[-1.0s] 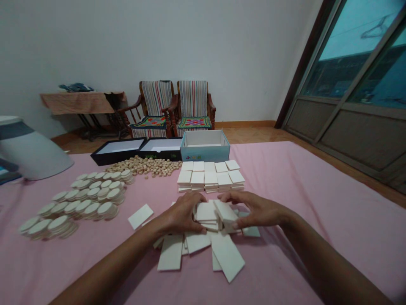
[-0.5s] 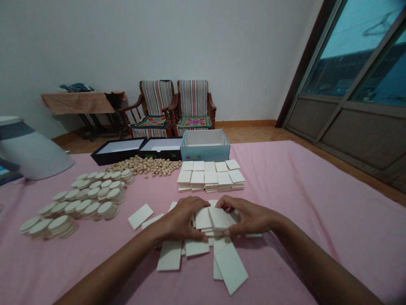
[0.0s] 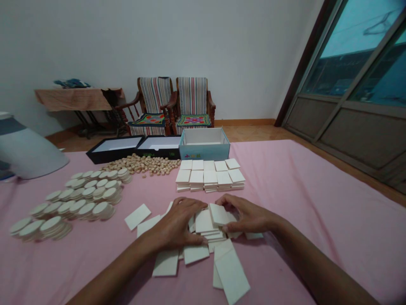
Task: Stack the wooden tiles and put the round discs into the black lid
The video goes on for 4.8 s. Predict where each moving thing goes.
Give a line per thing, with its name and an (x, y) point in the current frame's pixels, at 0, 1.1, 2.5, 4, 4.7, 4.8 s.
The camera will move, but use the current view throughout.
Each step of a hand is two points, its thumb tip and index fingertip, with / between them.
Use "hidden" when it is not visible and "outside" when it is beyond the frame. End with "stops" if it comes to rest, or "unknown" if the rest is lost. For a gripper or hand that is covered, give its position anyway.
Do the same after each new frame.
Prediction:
rectangular wooden tile: (222, 215) (239, 198) hidden hidden hidden hidden
rectangular wooden tile: hidden (234, 224) (236, 224) (240, 196) hidden hidden
rectangular wooden tile: (204, 221) (204, 221) (204, 221) (206, 222) (240, 193) (241, 193)
left hand: (205, 247)/(208, 210) (188, 198)/(188, 199) stops
right hand: (225, 233)/(219, 210) (245, 206)/(244, 198) (248, 239)/(229, 216) (215, 235)/(207, 215) (239, 193)/(246, 186) (240, 196)/(243, 189)

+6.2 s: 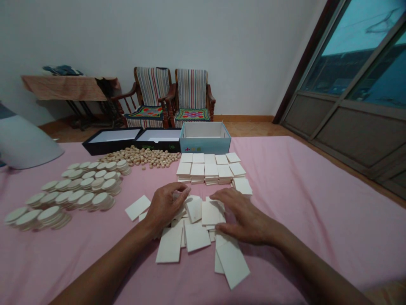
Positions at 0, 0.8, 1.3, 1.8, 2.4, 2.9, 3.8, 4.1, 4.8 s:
rectangular wooden tile: (211, 213) (242, 182) (241, 183) (240, 182) (240, 181) hidden hidden hidden hidden
rectangular wooden tile: hidden hidden hidden hidden (219, 191) (218, 191) (244, 182) stops
right hand: (220, 227)/(211, 202) (248, 190)/(243, 173) (235, 190)/(250, 168) (236, 191)/(249, 167) (232, 200)/(224, 193) (229, 196)/(222, 191) (241, 188)/(252, 181) (250, 195)/(247, 182) (240, 187)/(251, 171)

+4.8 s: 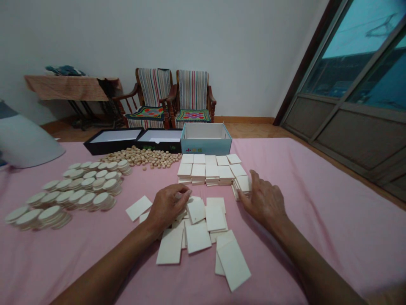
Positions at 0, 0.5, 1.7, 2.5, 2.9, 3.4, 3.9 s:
rectangular wooden tile: (216, 218) (216, 217) (226, 192) hidden hidden hidden hidden
rectangular wooden tile: hidden hidden (216, 223) (225, 195) (224, 196) (225, 192) hidden
rectangular wooden tile: (197, 210) (197, 210) (197, 210) (197, 210) (197, 210) (196, 209) (225, 187)
left hand: (189, 193)/(190, 195) (192, 195)/(193, 194) (204, 225)/(211, 212) (196, 205)/(201, 199) (188, 194)/(192, 191) stops
right hand: (241, 189)/(252, 172) (228, 207)/(221, 201) (229, 230)/(215, 214) (230, 206)/(225, 194) (223, 204)/(214, 194) (206, 222)/(198, 209) (224, 191)/(229, 185)

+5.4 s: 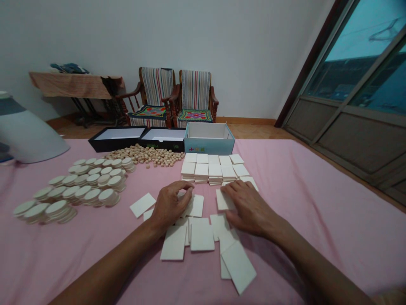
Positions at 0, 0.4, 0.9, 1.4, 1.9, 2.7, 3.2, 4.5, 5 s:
rectangular wooden tile: (224, 200) (231, 186) (231, 186) (231, 186) hidden hidden hidden hidden hidden
rectangular wooden tile: (219, 226) (219, 226) (218, 229) (217, 228) (229, 191) (233, 190) hidden hidden hidden
rectangular wooden tile: (239, 266) (239, 266) (239, 266) (239, 266) (239, 266) (256, 284) (237, 192) (235, 187) (235, 187)
rectangular wooden tile: hidden hidden (233, 273) (233, 273) (233, 273) (233, 273) (233, 273) (240, 269) (224, 217)
rectangular wooden tile: (228, 240) (228, 240) (228, 240) (228, 240) (228, 240) (228, 240) (228, 240) (244, 244) (242, 239)
left hand: (190, 190)/(194, 189) (189, 191)/(194, 190) (190, 191)/(194, 189) (191, 191)/(194, 189) (190, 191)/(194, 190) (192, 195)/(194, 193) (180, 198)/(182, 195) (247, 288)/(233, 254) (228, 231)/(228, 205)
right hand: (230, 211)/(224, 199) (229, 205)/(223, 197) (220, 247)/(213, 223) (225, 238)/(216, 223) (232, 199)/(227, 186) (266, 285)/(233, 266) (240, 202)/(234, 185) (259, 259)/(237, 230) (255, 255)/(236, 233)

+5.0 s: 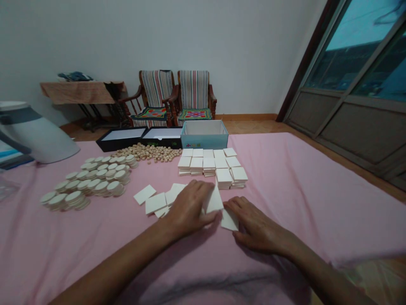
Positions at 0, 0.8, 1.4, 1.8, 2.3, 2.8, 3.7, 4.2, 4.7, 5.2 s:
rectangular wooden tile: (230, 219) (209, 178) (206, 179) hidden hidden hidden hidden hidden hidden hidden
rectangular wooden tile: (195, 220) (195, 220) (194, 217) (204, 180) (201, 184) (201, 184) hidden hidden hidden hidden
rectangular wooden tile: hidden hidden hidden hidden (176, 195) (172, 198) (199, 175) hidden hidden hidden
rectangular wooden tile: hidden hidden hidden hidden hidden hidden (177, 194) (176, 195) (188, 183) (204, 180)
left hand: (216, 212)/(216, 190) (176, 181)/(179, 178) (176, 184)/(180, 183) (174, 184)/(177, 182) (171, 181)/(174, 180) (167, 182)/(171, 184) (160, 185)/(164, 184) stops
right hand: (240, 232)/(224, 214) (211, 185)/(204, 170) (204, 229)/(188, 212) (202, 184)/(204, 175) (198, 187)/(197, 182) (168, 209)/(176, 192) (194, 180)/(203, 173) (184, 194)/(185, 183) (188, 190)/(192, 181) (200, 176)/(207, 172)

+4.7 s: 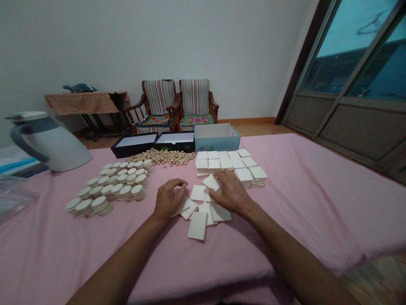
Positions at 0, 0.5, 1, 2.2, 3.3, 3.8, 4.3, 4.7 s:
rectangular wooden tile: (211, 182) (227, 178) (229, 177) hidden hidden hidden hidden hidden
rectangular wooden tile: (221, 213) (221, 213) (220, 211) (227, 172) (229, 173) hidden hidden hidden
rectangular wooden tile: hidden (213, 194) (213, 194) (213, 194) (212, 194) (214, 184) (214, 185) (214, 182)
right hand: (212, 189)/(214, 180) (223, 175)/(228, 171) (227, 223)/(219, 205) (219, 184)/(221, 184) (220, 197)/(212, 188) (215, 191)/(213, 182) (215, 192)/(211, 182) (217, 188)/(212, 178)

